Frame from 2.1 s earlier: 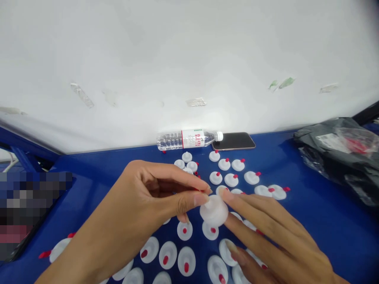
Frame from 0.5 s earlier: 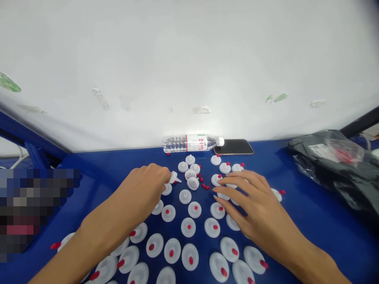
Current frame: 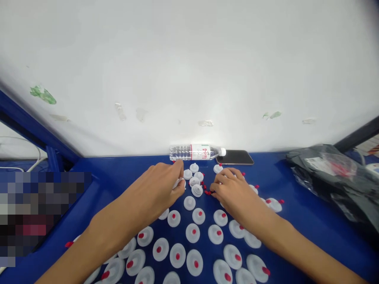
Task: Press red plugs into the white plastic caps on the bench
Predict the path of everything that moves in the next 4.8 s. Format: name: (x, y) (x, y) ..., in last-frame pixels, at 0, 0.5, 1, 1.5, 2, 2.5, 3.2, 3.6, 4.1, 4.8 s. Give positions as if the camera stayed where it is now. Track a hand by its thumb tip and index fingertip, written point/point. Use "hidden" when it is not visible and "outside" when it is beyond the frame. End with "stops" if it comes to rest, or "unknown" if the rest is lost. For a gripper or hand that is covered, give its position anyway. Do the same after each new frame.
white plastic cap: (177, 183) (179, 186) (186, 188) (192, 189) (196, 186) (202, 190) (210, 195) (266, 168) (264, 180) (264, 179)
left hand: (181, 179)/(178, 184) (184, 174)/(182, 184) (200, 196)/(187, 191) (205, 194)/(195, 187) (209, 195)/(205, 179) (185, 205)/(211, 178) (205, 206)/(213, 167) (173, 168)/(178, 166) (170, 170)/(175, 168) (175, 175)/(174, 165)
right hand: (216, 191)/(215, 195) (217, 194)/(210, 194) (204, 185)/(200, 188) (205, 185)/(199, 184) (206, 183)/(204, 183) (208, 193)/(207, 207) (221, 189)/(218, 196) (272, 157)/(272, 169) (263, 173)/(269, 181) (271, 152)/(273, 159)

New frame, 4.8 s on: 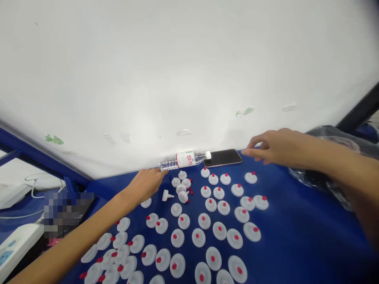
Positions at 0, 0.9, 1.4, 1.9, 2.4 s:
white plastic cap: (166, 196) (166, 196) (166, 196) (171, 185) (178, 169)
left hand: (166, 185)/(165, 176) (159, 182)/(157, 174) (159, 179)/(156, 173) (174, 195)/(172, 189) (172, 167)/(176, 165)
right hand: (243, 151)/(250, 157) (249, 145)/(252, 149) (245, 144)/(247, 150) (242, 146)/(242, 151) (186, 186)/(181, 166)

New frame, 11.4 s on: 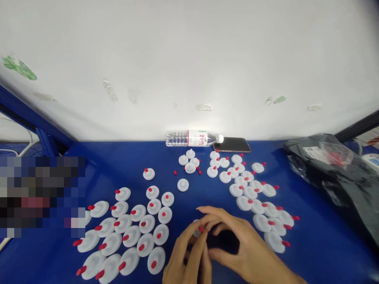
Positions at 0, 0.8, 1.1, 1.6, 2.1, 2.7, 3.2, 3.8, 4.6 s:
white plastic cap: (198, 230) (196, 224) (181, 208) stops
white plastic cap: (183, 185) (183, 185) (183, 185) (197, 195) (207, 239) (205, 237) (192, 229) (178, 219) (178, 219)
white plastic cap: (190, 167) (190, 167) (190, 167) (190, 167) (190, 167) (190, 167) (190, 167) (190, 175) (213, 222)
small red plug: (201, 229) (198, 223) (182, 205) stops
small red plug: hidden hidden hidden hidden (220, 233) (210, 240) (195, 231) (179, 218) (179, 218)
right hand: (211, 245)/(198, 210) (203, 186)/(198, 185) (198, 187)/(197, 190) (205, 205)/(199, 205) (216, 235)/(211, 219) (207, 239)/(207, 241) (215, 199)/(205, 189) (196, 179)/(191, 173) (204, 179)/(193, 167)

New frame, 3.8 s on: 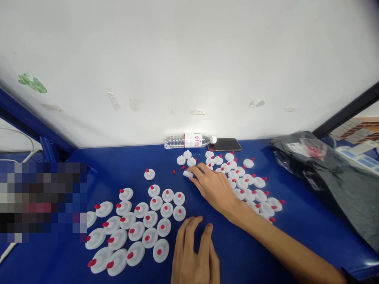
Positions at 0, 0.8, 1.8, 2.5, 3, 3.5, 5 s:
white plastic cap: (188, 174) (211, 213) (209, 231) (207, 227) (206, 224) (192, 214) (192, 214)
white plastic cap: (191, 162) (191, 162) (191, 162) (191, 162) (191, 162) (191, 162) (201, 199)
small red plug: hidden hidden (214, 199) hidden hidden (194, 212) (194, 212)
left hand: (199, 241)/(211, 225) (205, 242)/(217, 214) (209, 239)/(217, 225) (202, 240)/(215, 228) (202, 240)/(215, 227) unknown
right hand: (193, 176)/(189, 171) (201, 176)/(191, 166) (213, 200)/(206, 199) (208, 229)/(200, 231) (211, 225)/(203, 228) (204, 199)/(193, 195) (191, 173)/(191, 163)

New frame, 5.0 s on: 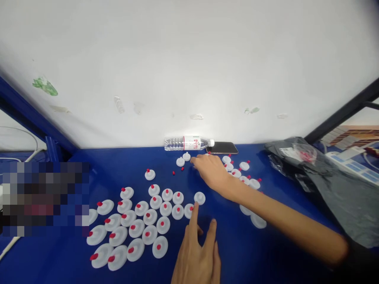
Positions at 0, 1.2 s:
white plastic cap: (200, 198) (202, 213)
right hand: (190, 174)/(190, 164) (200, 200)/(195, 201)

